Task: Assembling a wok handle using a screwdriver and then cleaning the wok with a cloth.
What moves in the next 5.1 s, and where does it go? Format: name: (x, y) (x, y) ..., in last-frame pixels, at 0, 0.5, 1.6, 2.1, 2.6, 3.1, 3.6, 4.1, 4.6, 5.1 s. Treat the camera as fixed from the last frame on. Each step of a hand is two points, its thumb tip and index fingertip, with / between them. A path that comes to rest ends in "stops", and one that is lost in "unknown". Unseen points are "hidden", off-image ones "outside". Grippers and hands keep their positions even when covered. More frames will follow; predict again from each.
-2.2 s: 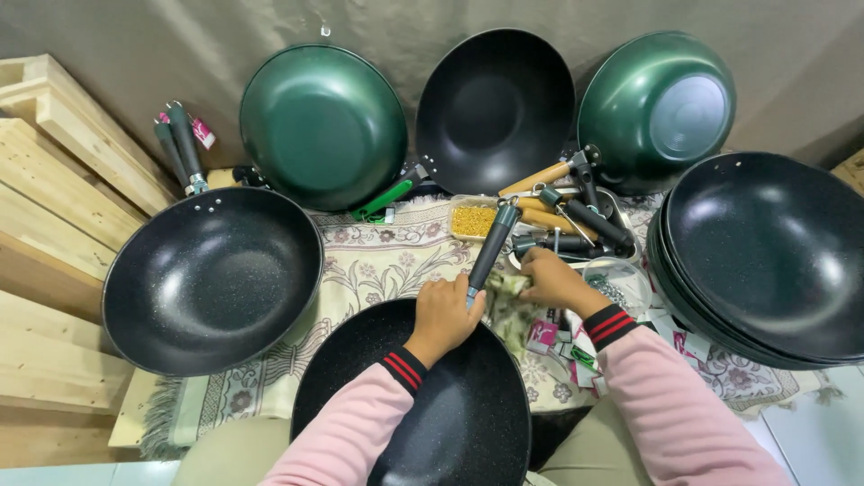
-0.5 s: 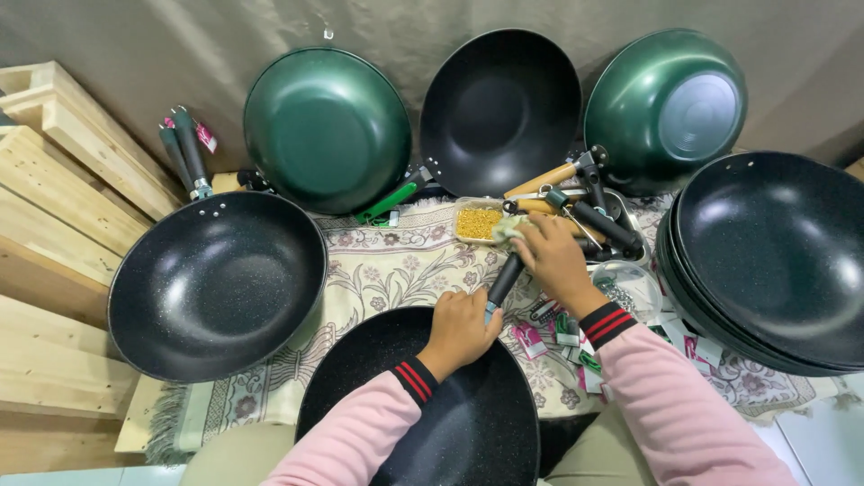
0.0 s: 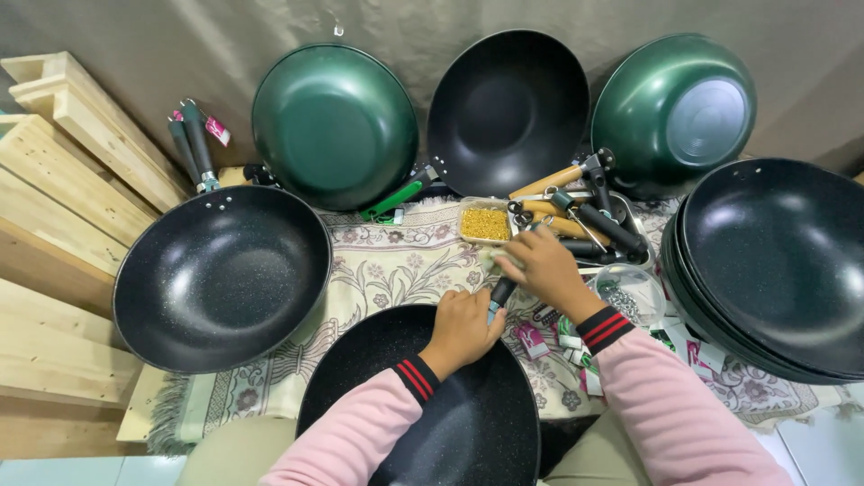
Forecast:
black wok with green exterior and dark handle: (420, 406) (419, 407) (419, 405) (420, 406) (419, 408) (419, 406) (438, 355) (439, 345) stops
pale green patterned cloth: (497, 257) (529, 223) (539, 223) (504, 284) (528, 251) (504, 289) (542, 253) (578, 229) (520, 243) (528, 230)
left hand: (504, 310)/(485, 307) (505, 310)/(487, 303) (508, 311)/(486, 308) (505, 308)/(484, 307) (508, 309)/(487, 310) (503, 308)/(479, 306) (409, 303)/(401, 253) (361, 293)/(379, 254) stops
right hand: (499, 258)/(505, 255) (533, 222)/(535, 216) (537, 223)/(542, 206) (503, 272)/(505, 275) (544, 230)/(540, 235) (489, 277)/(499, 277) (529, 235)/(544, 239) (564, 222)/(599, 210) (503, 274)/(501, 252) (539, 246)/(531, 236)

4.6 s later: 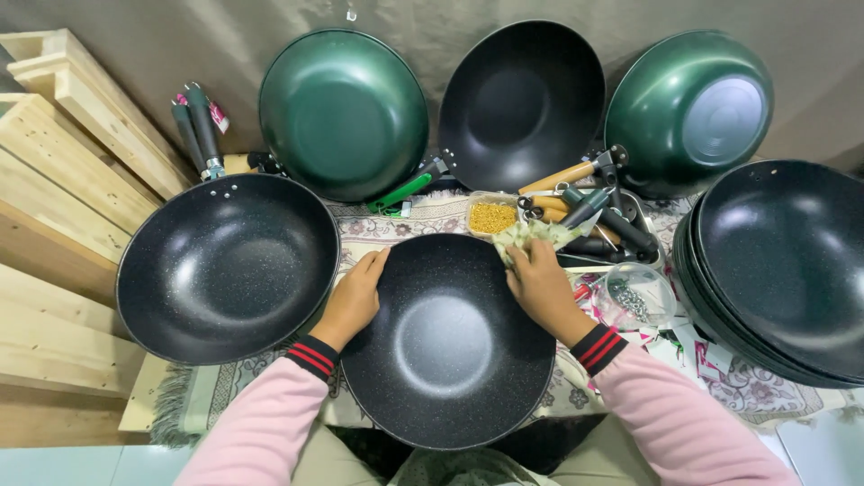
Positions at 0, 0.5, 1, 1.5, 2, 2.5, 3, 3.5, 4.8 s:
black wok with green exterior and dark handle: (445, 340) (447, 340) (447, 340) (447, 338) (448, 337) (451, 338) (447, 333) (448, 329) (441, 321)
pale green patterned cloth: (529, 239) (538, 226) (533, 235) (524, 257) (471, 332) (480, 313) (439, 288) (413, 317) (417, 238)
left hand: (368, 285)/(388, 247) (367, 284)/(388, 246) (367, 283)/(388, 245) (368, 282)/(388, 246) (396, 292)/(416, 255) (468, 385)/(483, 331) (431, 329)/(442, 300) (416, 344)/(409, 345) (428, 249)/(429, 250)
right hand: (512, 270)/(510, 247) (550, 242)/(541, 232) (529, 261)/(517, 250) (505, 285)/(497, 272) (475, 369)/(459, 341) (511, 300)/(486, 289) (549, 269)/(537, 251) (548, 266)/(548, 247) (549, 269)/(550, 247)

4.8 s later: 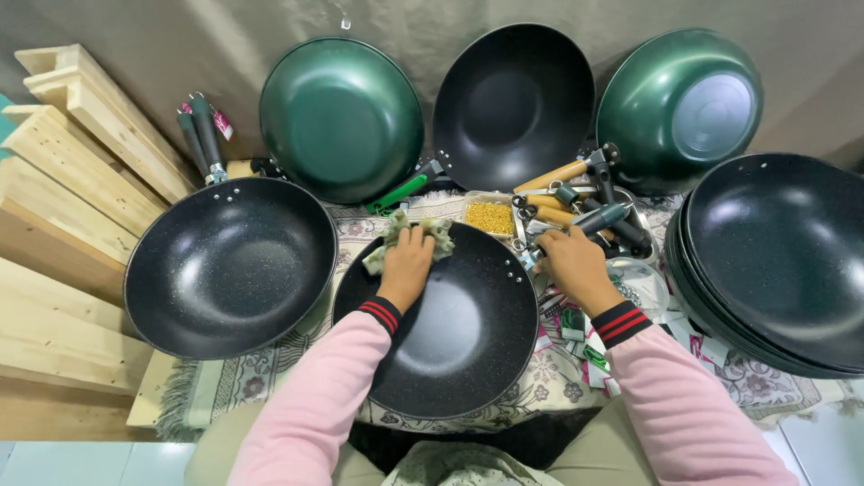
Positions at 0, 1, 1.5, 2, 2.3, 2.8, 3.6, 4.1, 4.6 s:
black wok with green exterior and dark handle: (436, 319) (435, 297) stops
pale green patterned cloth: (412, 238) (466, 317) (392, 296) (518, 290) (520, 252) (445, 220) (396, 282) (468, 319) (400, 274)
left hand: (422, 248)/(423, 249) (452, 346)/(480, 339) (406, 321)/(398, 326) (509, 336)/(524, 301) (516, 291)/(529, 269) (447, 239)/(452, 231) (411, 320)/(402, 290) (461, 359)/(480, 338) (410, 304)/(413, 279)
right hand: (541, 266)/(542, 245) (545, 264)/(550, 245) (545, 265)/(549, 245) (547, 265)/(552, 247) (557, 252)/(556, 248) (545, 268)/(551, 250) stops

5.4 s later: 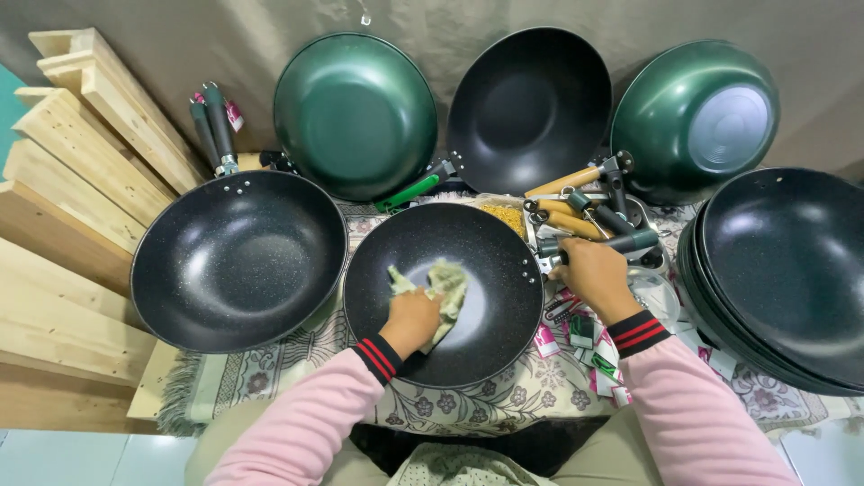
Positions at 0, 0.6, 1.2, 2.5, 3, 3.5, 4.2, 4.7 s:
pale green patterned cloth: (436, 293) (472, 329) (479, 324) (452, 225) (389, 313) (471, 321) (419, 266) (419, 335)
left hand: (436, 316)/(436, 299) (458, 330)/(453, 308) (386, 262)/(383, 225) (396, 257)/(382, 226) (415, 257)/(395, 212) stops
right hand: (557, 274)/(562, 254) (556, 274)/(562, 252) (540, 266)/(537, 243) (465, 239)/(460, 221) (387, 323)/(382, 291) (490, 335)/(484, 315) (435, 307)/(411, 282) (442, 349)/(399, 312)

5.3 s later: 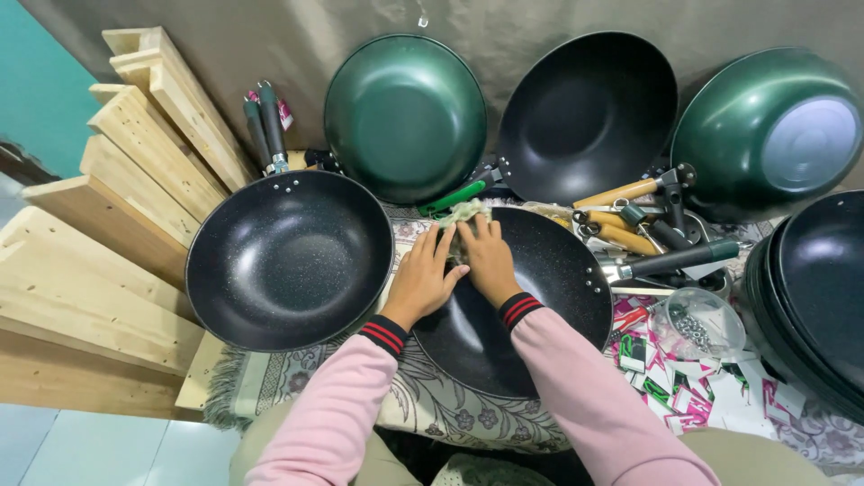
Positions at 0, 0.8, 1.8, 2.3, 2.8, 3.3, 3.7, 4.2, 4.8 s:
pale green patterned cloth: (463, 221) (442, 325) (497, 238) (532, 230) (518, 354) (570, 280) (612, 272) (636, 264) (682, 271)
right hand: (467, 250)/(459, 224) (444, 331)/(435, 299) (511, 255)/(495, 242) (551, 253)/(542, 234) (530, 372)/(537, 352) (589, 292)/(568, 263) (635, 283)/(619, 266) (659, 278)/(647, 264) (703, 278)/(691, 251)

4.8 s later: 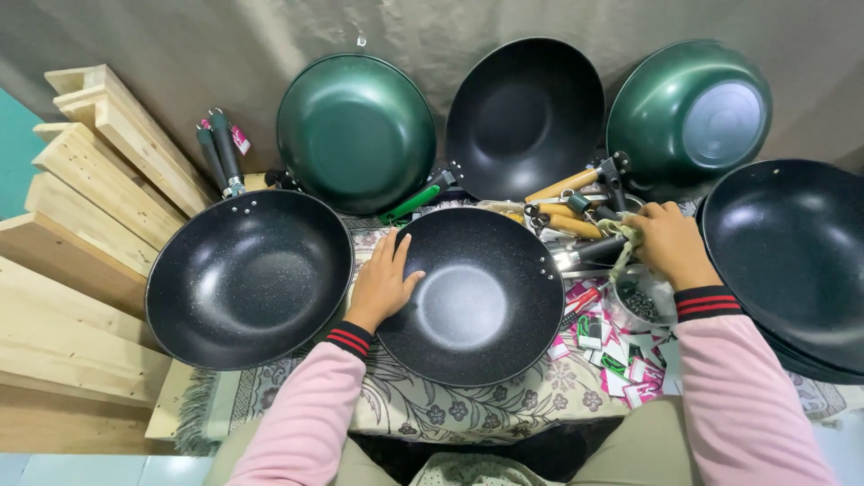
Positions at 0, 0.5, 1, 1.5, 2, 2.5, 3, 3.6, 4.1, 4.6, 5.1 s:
black wok with green exterior and dark handle: (466, 296) (455, 291) (441, 279) (480, 263) (462, 253) (462, 264) (460, 259) (461, 257) (459, 263) (453, 264) (449, 255)
pale green patterned cloth: (625, 247) (625, 228) (614, 173) (569, 211) (538, 174) (491, 144) (478, 132) (519, 171) (488, 200) (489, 212) (516, 182)
left hand: (422, 272)/(406, 235) (543, 380)/(533, 310) (506, 303)/(489, 316) (471, 249)/(466, 282) (430, 227)/(429, 261) (433, 231)/(423, 269) (426, 236)/(417, 259) (422, 224)/(417, 265) (422, 226)/(415, 266) (425, 230)/(416, 270) (410, 221)/(405, 264)
right hand: (643, 251)/(630, 227) (648, 241)/(637, 207) (615, 190)/(608, 172) (580, 209)/(577, 189) (541, 172)/(539, 169) (511, 123)/(510, 83) (492, 118)/(499, 63) (530, 180)/(527, 166) (491, 188)/(498, 182) (498, 201)/(484, 188) (525, 185)/(517, 165)

